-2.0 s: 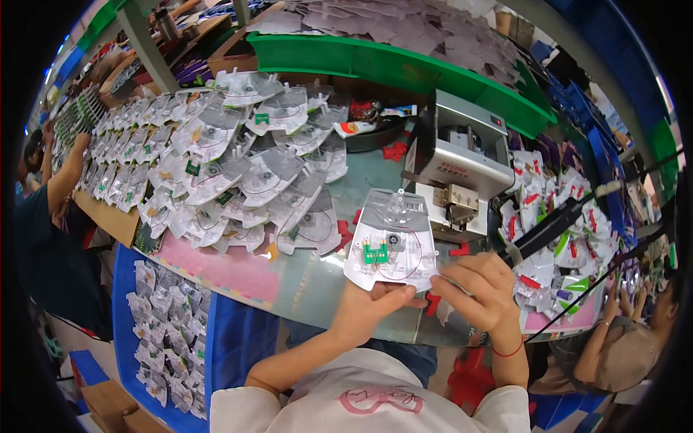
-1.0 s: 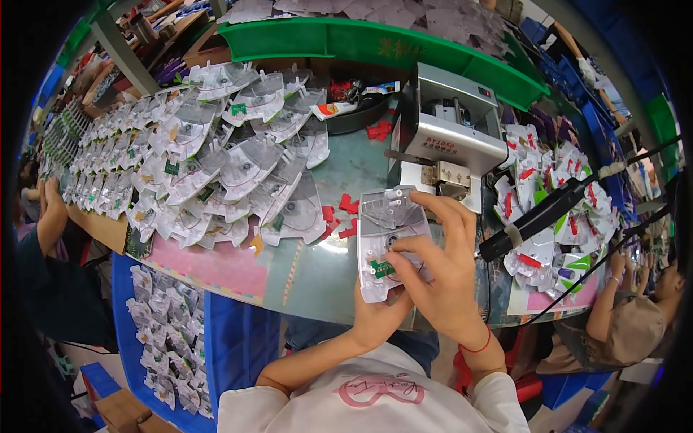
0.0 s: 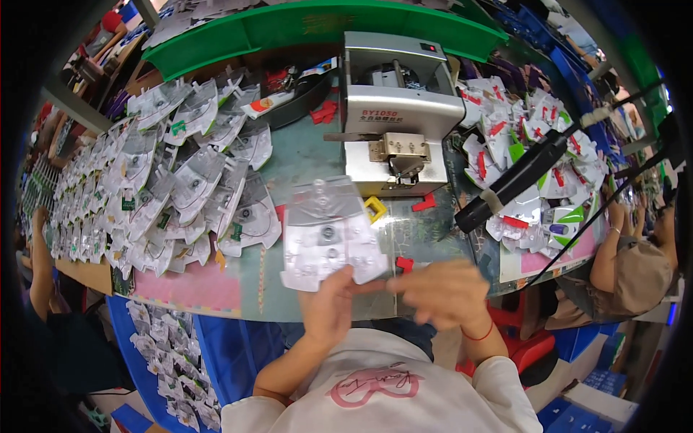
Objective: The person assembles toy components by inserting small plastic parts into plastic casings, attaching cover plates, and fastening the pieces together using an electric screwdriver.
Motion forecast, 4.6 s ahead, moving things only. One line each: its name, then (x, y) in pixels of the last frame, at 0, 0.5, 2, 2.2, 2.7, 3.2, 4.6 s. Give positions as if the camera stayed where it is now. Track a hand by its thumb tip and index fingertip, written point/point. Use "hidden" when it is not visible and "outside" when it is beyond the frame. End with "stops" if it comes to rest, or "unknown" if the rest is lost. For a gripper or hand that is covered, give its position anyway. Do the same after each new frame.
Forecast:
clear-white plastic casing with green circuit board: (330, 236) (324, 236) (342, 246) (345, 248) (349, 253) (332, 260) (351, 326)
small red plastic lever: (423, 202) (423, 202) (370, 257) (364, 256) (363, 259) (344, 275) (345, 342)
left hand: (343, 269)/(340, 244) (341, 275)/(333, 237) (362, 279)/(348, 262) (365, 280)/(354, 264) (368, 287)/(346, 263) (333, 288)/(312, 257) (331, 341)/(350, 298)
right hand: (407, 315)/(406, 298) (441, 237)/(439, 220) (391, 275)/(383, 269) (390, 281)/(381, 266) (389, 295)/(379, 273) (361, 305)/(345, 291) (363, 281)/(352, 277)

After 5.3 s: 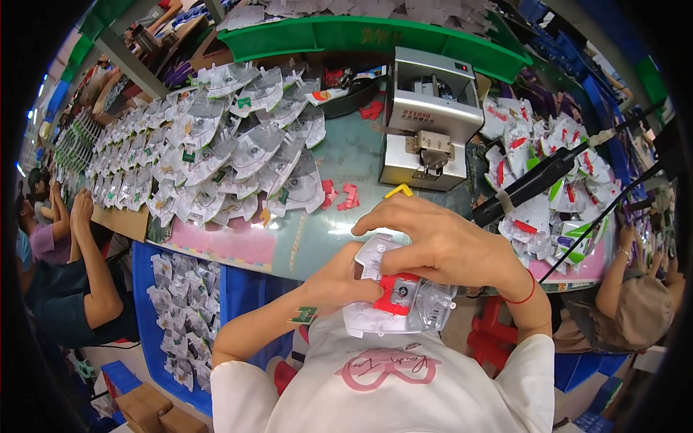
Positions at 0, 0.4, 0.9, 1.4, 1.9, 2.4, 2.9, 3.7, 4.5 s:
clear-white plastic casing with green circuit board: (401, 294) (394, 271) (398, 250) (391, 247) (393, 245) (400, 209) (408, 223) (431, 221) (429, 225)
small red plastic lever: (391, 306) (385, 282) (390, 261) (385, 258) (387, 256) (407, 224) (412, 236) (433, 237) (430, 240)
small red plastic lever: (398, 278) (388, 252) (388, 235) (383, 232) (386, 228) (400, 191) (409, 206) (429, 205) (430, 209)
white plastic cover plate: hidden hidden hidden hidden (460, 15) (462, 176) (449, 216) (469, 220) (465, 225)
left hand: (382, 297)/(401, 266) (373, 269)/(396, 239) (373, 253)/(390, 227) (370, 249)/(384, 227) (373, 247)/(386, 222) (386, 211)/(397, 188) (405, 222)/(415, 199) (424, 221)/(436, 204) (426, 222)/(439, 209)
right hand: (397, 274)/(392, 268) (384, 250)/(378, 244) (440, 18)/(421, 11) (417, 5)/(413, 7) (470, 0)/outside (489, 157)/(489, 146) (482, 198)/(477, 193) (494, 225)/(482, 206) (488, 239)/(479, 218)

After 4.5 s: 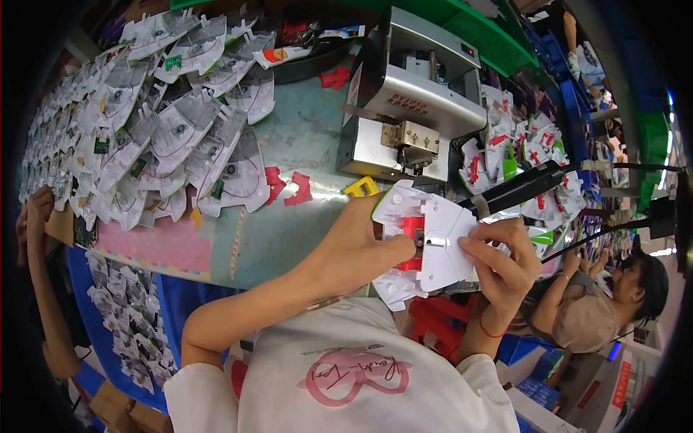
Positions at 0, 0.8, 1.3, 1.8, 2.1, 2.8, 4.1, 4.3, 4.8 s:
clear-white plastic casing with green circuit board: (409, 245) (375, 253) (368, 240) (367, 239) (364, 238) (386, 251) (328, 225) (323, 223) (329, 225)
small red plastic lever: (409, 264) (379, 267) (376, 251) (373, 259) (374, 259) (377, 260) hidden hidden hidden
small red plastic lever: (412, 224) (378, 235) (371, 227) (371, 234) (367, 233) (381, 251) (330, 217) (325, 216) (333, 216)
white plastic cover plate: (447, 242) (415, 249) (407, 232) (405, 235) (403, 235) (409, 251) (364, 216) (359, 214) (366, 215)
black electric screwdriver: (515, 191) (515, 191) (515, 191) (515, 191) (515, 191) (515, 191) (576, 175) (556, 162) (556, 207)
left hand: (407, 244)/(420, 223) (374, 256)/(384, 223) (368, 248)/(378, 202) (370, 252)/(383, 204) (391, 250)/(386, 208) (385, 273)/(396, 205) (354, 232)/(347, 203) (350, 231)/(342, 201) (358, 230)/(353, 203)
right hand: (470, 258)/(467, 240) (421, 294)/(426, 219) (393, 277)/(413, 205) (393, 278)/(413, 210) (393, 272)/(415, 211) (412, 251)/(419, 238) (481, 160)/(472, 147) (430, 151)/(441, 141) (447, 224)/(438, 209)

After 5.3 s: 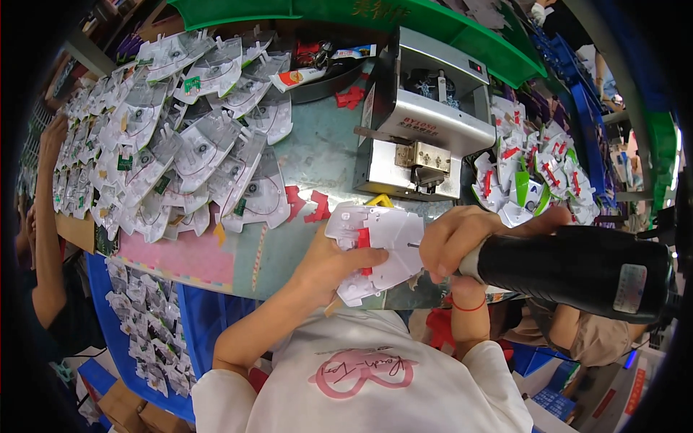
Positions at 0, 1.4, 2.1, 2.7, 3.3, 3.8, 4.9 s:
clear-white plastic casing with green circuit board: (358, 251) (379, 262) (360, 246) (362, 241) (363, 240) (368, 249) (614, 223)
small red plastic lever: (363, 236) (384, 250) (365, 237) (366, 228) (367, 232) (370, 245) (617, 213)
white plastic cover plate: (395, 245) (407, 269) (392, 240) (396, 233) (397, 233) (409, 239) (615, 227)
black electric screwdriver: (561, 268) (553, 258) (554, 161) (548, 257) (533, 302) (516, 203) (525, 208)
left hand: (386, 259)/(385, 227) (401, 272)/(403, 248) (385, 256)/(380, 227) (389, 245)/(386, 218) (389, 249)/(381, 221) (396, 264)/(398, 213) (442, 297)/(453, 257)
right hand: (444, 290)/(449, 268) (430, 289)/(434, 265) (453, 163)/(456, 161) (450, 301)/(435, 279) (426, 315)/(427, 290) (493, 214)/(486, 199) (614, 241)/(616, 235)

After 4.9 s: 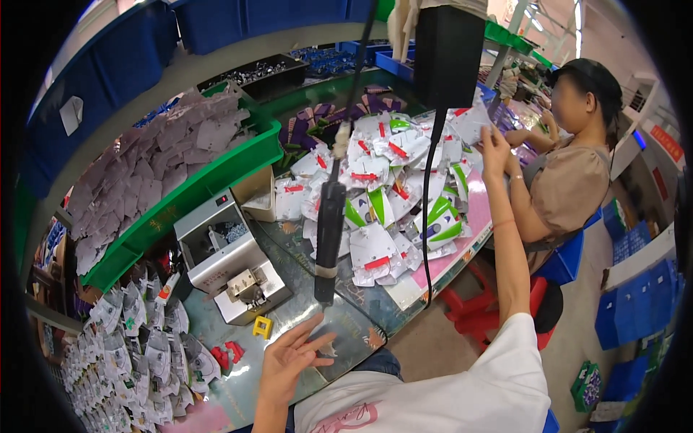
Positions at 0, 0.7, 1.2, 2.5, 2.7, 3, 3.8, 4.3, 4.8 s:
clear-white plastic casing with orange circuit board: (116, 356) (116, 356) (116, 356) (107, 366) (135, 379) (185, 367) (227, 356) (248, 353) (256, 359)
left hand: (315, 356)/(313, 322) (277, 351)/(275, 326) (243, 392)/(254, 385) (185, 404)/(184, 386) (165, 406)/(156, 380) (214, 383)/(200, 360) (271, 369)/(254, 358) (276, 378)/(269, 368) (283, 376)/(276, 366)
right hand: (483, 131)/(481, 124) (442, 222)/(432, 198) (207, 358)/(187, 364) (126, 353)/(119, 359) (166, 364)/(149, 372) (227, 366)/(212, 363) (240, 379)/(236, 370) (297, 419)/(290, 404) (308, 424)/(302, 411)

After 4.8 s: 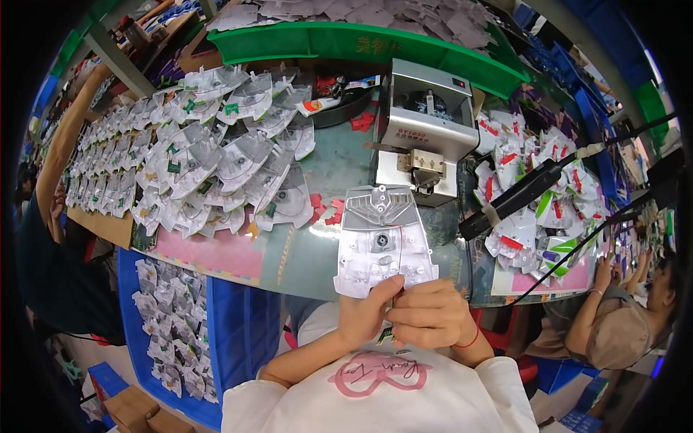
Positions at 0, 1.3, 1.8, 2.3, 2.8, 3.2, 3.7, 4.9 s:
clear-white plastic casing with orange circuit board: (383, 242) (323, 223) (327, 203) (331, 203) (333, 218) (336, 222) (339, 223) (322, 294)
small red plastic lever: hidden (417, 247) (403, 236) (379, 216) (364, 234) (352, 230) (347, 228) (320, 305)
left hand: (395, 279)/(393, 263) (348, 237)/(352, 227) (353, 223)/(328, 185) (352, 241)/(340, 222) (352, 254)/(339, 242) (355, 257)/(350, 239) (358, 260)/(349, 240) (303, 301)/(300, 277)
right hand: (387, 345)/(398, 328) (428, 262)/(420, 254) (445, 254)/(442, 243) (392, 243)/(390, 230) (388, 262)/(376, 243) (377, 262)/(367, 241) (374, 263)/(363, 240) (348, 206)/(347, 195)

